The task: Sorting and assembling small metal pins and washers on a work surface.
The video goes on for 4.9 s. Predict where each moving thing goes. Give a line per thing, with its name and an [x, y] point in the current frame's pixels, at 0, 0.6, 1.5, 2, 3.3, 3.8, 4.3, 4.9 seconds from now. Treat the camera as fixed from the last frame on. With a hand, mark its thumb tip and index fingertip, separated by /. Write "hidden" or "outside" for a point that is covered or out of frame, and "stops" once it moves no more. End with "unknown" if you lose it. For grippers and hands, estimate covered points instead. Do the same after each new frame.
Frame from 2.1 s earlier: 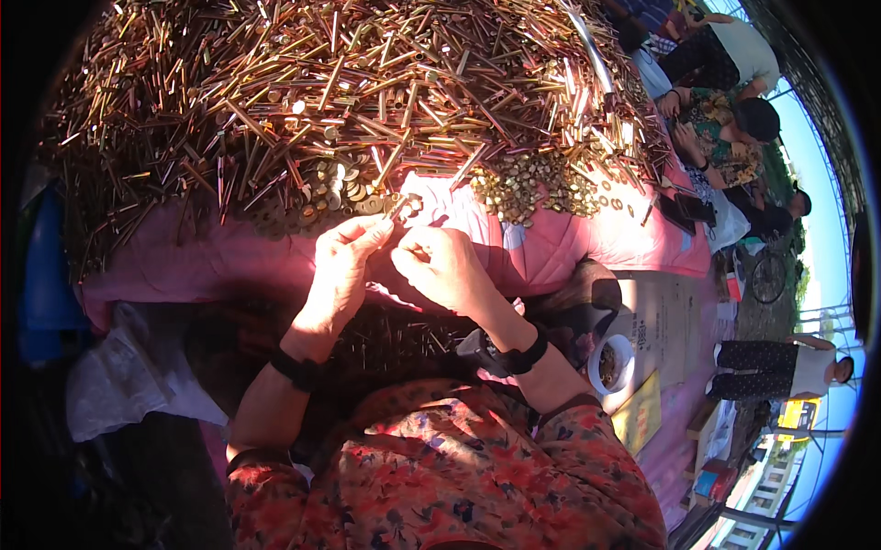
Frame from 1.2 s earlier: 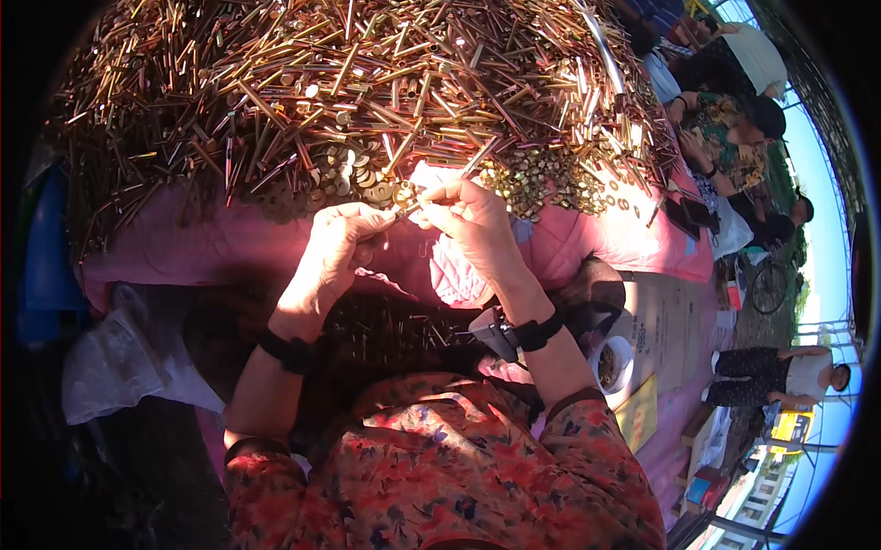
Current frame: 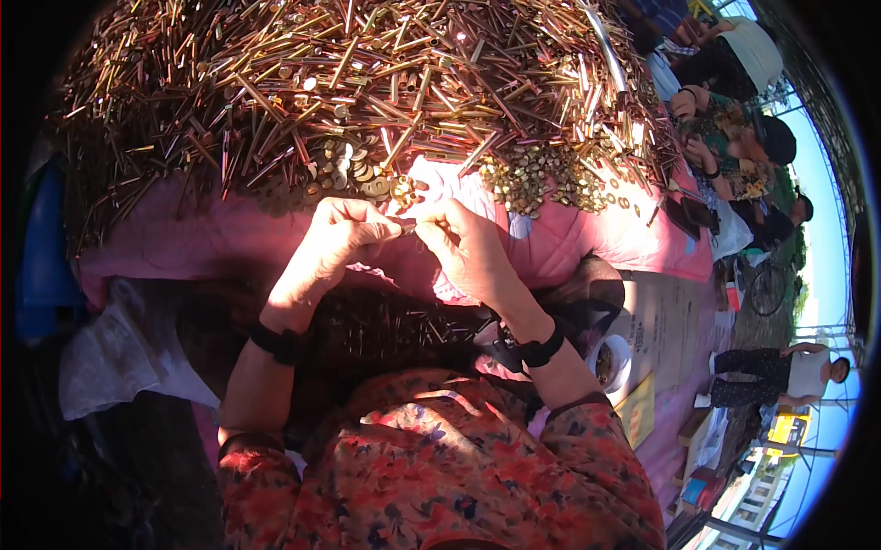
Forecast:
brass-coloured metal pin: hidden hidden [292, 107] [338, 164] [372, 197] [364, 183] [363, 196] [380, 194]
brass-coloured metal sleeve tube: hidden hidden hidden hidden hidden hidden [469, 152] [479, 136]
left hand: [394, 224]/[389, 239] [315, 157]/[306, 145] [303, 116]/[291, 104] [332, 174]/[343, 164] [371, 198]/[373, 198] [348, 184]/[354, 183] [349, 194]/[350, 196] [363, 194]/[363, 196]
right hand: [423, 220]/[421, 222] [452, 206]/[461, 209] [417, 198]/[419, 173] [398, 192]/[407, 184] [392, 198]/[396, 185] [427, 175]/[421, 163] [478, 148]/[505, 150] [483, 144]/[508, 124]

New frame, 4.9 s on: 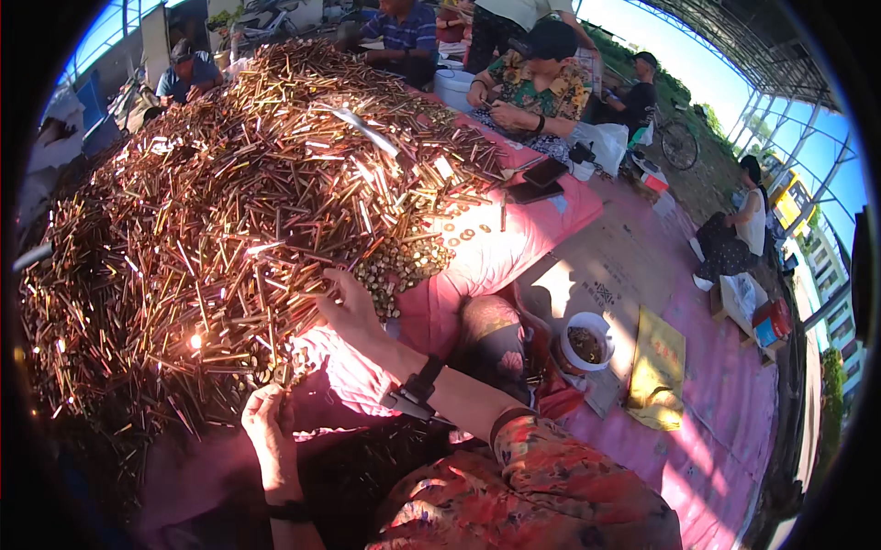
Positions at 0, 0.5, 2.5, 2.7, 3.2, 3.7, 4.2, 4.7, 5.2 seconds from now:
brass-coloured metal pin: [285, 381] [288, 377] [303, 390] [303, 371] [286, 362] [287, 367] [286, 375] [290, 365] [296, 373]
brass-coloured metal sleeve tube: [317, 294] [326, 343] [308, 363] [317, 360] [343, 318] [300, 307] [310, 331] [326, 335] hidden
left hand: [274, 388]/[276, 390] [282, 387]/[284, 386] [293, 384]/[301, 371] [296, 380]/[302, 363] [280, 372]/[286, 354] [279, 380]/[285, 365] [282, 388]/[287, 372] [286, 382]/[291, 368] [302, 385]/[315, 378]
right hand: [322, 299]/[330, 268] [350, 340]/[346, 334] [301, 378]/[297, 378] [302, 362]/[297, 363] [322, 303]/[325, 324] [297, 314]/[300, 306] [297, 325]/[299, 321] [302, 324]/[302, 323] [285, 339]/[279, 344]

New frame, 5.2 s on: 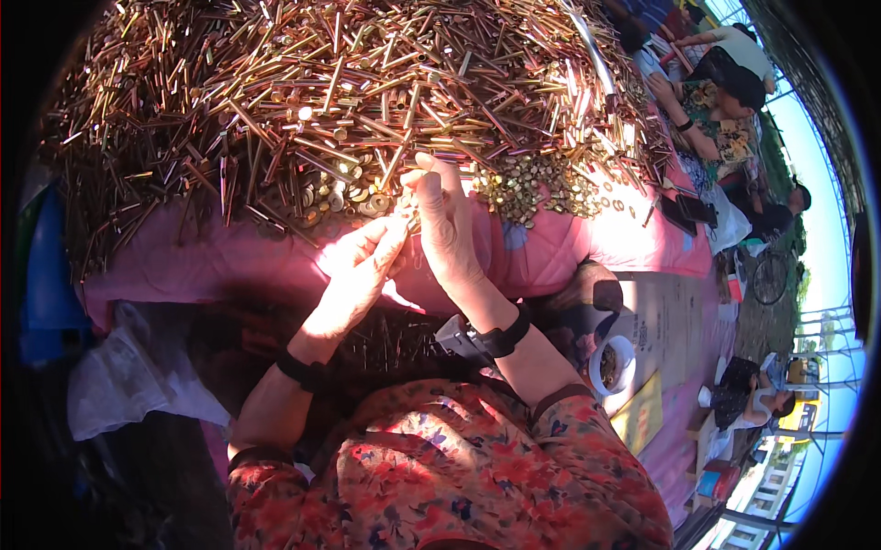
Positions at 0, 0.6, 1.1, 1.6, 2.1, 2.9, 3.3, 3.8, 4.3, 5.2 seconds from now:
brass-coloured metal pin: [406, 214] [369, 200] [371, 211] [379, 221] [381, 233] [381, 265] hidden hidden hidden hidden
left hand: [403, 232]/[419, 232] [353, 212]/[356, 219] [355, 220]/[353, 230] [360, 225]/[359, 234] [359, 239]/[357, 246] [365, 268]/[363, 272] [279, 236]/[284, 214] [277, 199]/[275, 177] [299, 188]/[294, 157] [297, 214]/[301, 196]
right hand: [429, 172]/[404, 172] [421, 213]/[420, 192] [408, 206]/[421, 188] [418, 208]/[413, 201] [403, 231]/[403, 226] [393, 261]/[397, 237] [412, 232]/[412, 224] [385, 208]/[387, 202] [392, 207]/[393, 202] [400, 195]/[402, 189]

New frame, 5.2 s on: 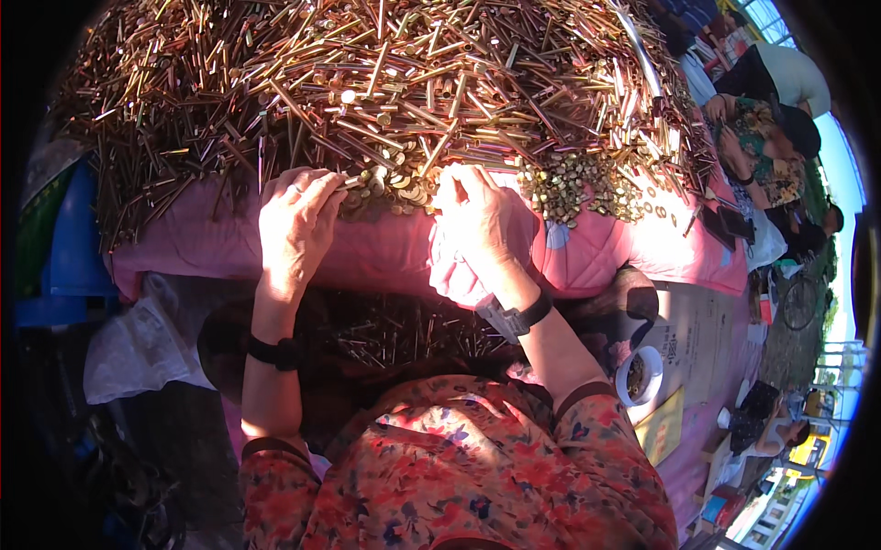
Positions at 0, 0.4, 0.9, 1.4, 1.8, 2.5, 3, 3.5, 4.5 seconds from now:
brass-coloured metal pin: [350, 181] [417, 183] [418, 207] [411, 197] [424, 209] [412, 226] [436, 213] [431, 212] [433, 227]
brass-coloured metal sleeve tube: hidden hidden hidden [478, 159] [477, 179] [475, 198] hidden hidden hidden
left hand: [337, 197]/[343, 179] [404, 204]/[412, 184] [405, 215]/[407, 219] [396, 206]/[396, 207] [409, 212]/[410, 216] [394, 204]/[411, 197] [430, 221]/[432, 226] [411, 221]/[408, 224] [412, 230]/[411, 236]
right hand: [444, 185]/[446, 179] [439, 191]/[443, 178] [432, 215]/[433, 202] [503, 179]/[504, 169] [478, 183]/[504, 145] [478, 198]/[495, 177] [467, 190]/[471, 174] [466, 196]/[467, 184] [456, 224]/[455, 210]

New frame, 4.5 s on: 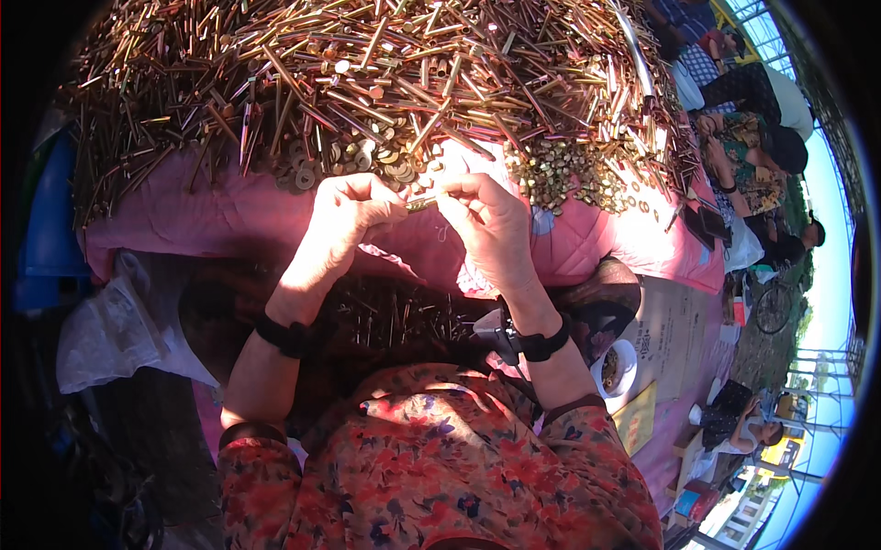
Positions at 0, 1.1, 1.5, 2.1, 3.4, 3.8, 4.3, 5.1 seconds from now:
brass-coloured metal pin: hidden hidden hidden hidden [294, 71] [290, 88] [364, 161] [322, 126]
left hand: [398, 206]/[397, 212] [395, 215]/[395, 216] [404, 220]/[396, 224] [370, 172]/[370, 168] [311, 79]/[300, 73] [288, 97]/[308, 94] [354, 167]/[358, 166] [311, 140]/[316, 138]
right hand: [444, 202]/[444, 188] [448, 206]/[446, 201] [434, 221]/[443, 220] [456, 187]/[457, 189] [445, 175]/[449, 157] [389, 177]/[387, 164] [405, 153]/[407, 151] [378, 142]/[380, 129]

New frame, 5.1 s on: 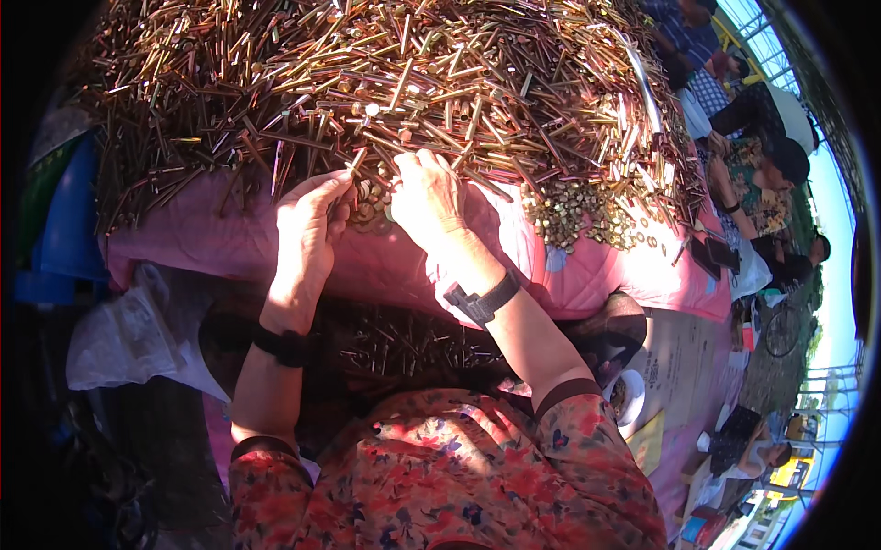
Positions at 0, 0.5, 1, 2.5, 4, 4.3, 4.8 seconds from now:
brass-coloured metal pin: [354, 165] [389, 197] [427, 218] [448, 227] hidden hidden hidden
left hand: [343, 178]/[348, 176] [384, 202]/[387, 200] [430, 218]/[432, 231] [426, 221]/[422, 224] [358, 180]/[366, 161] [418, 184]/[421, 169] [357, 182]/[343, 176]
right hand: [403, 181]/[406, 169] [465, 210]/[453, 190] [444, 251]/[440, 236] [474, 224]/[473, 228] [464, 218]/[467, 207] [464, 214]/[465, 201] [477, 214]/[479, 203]

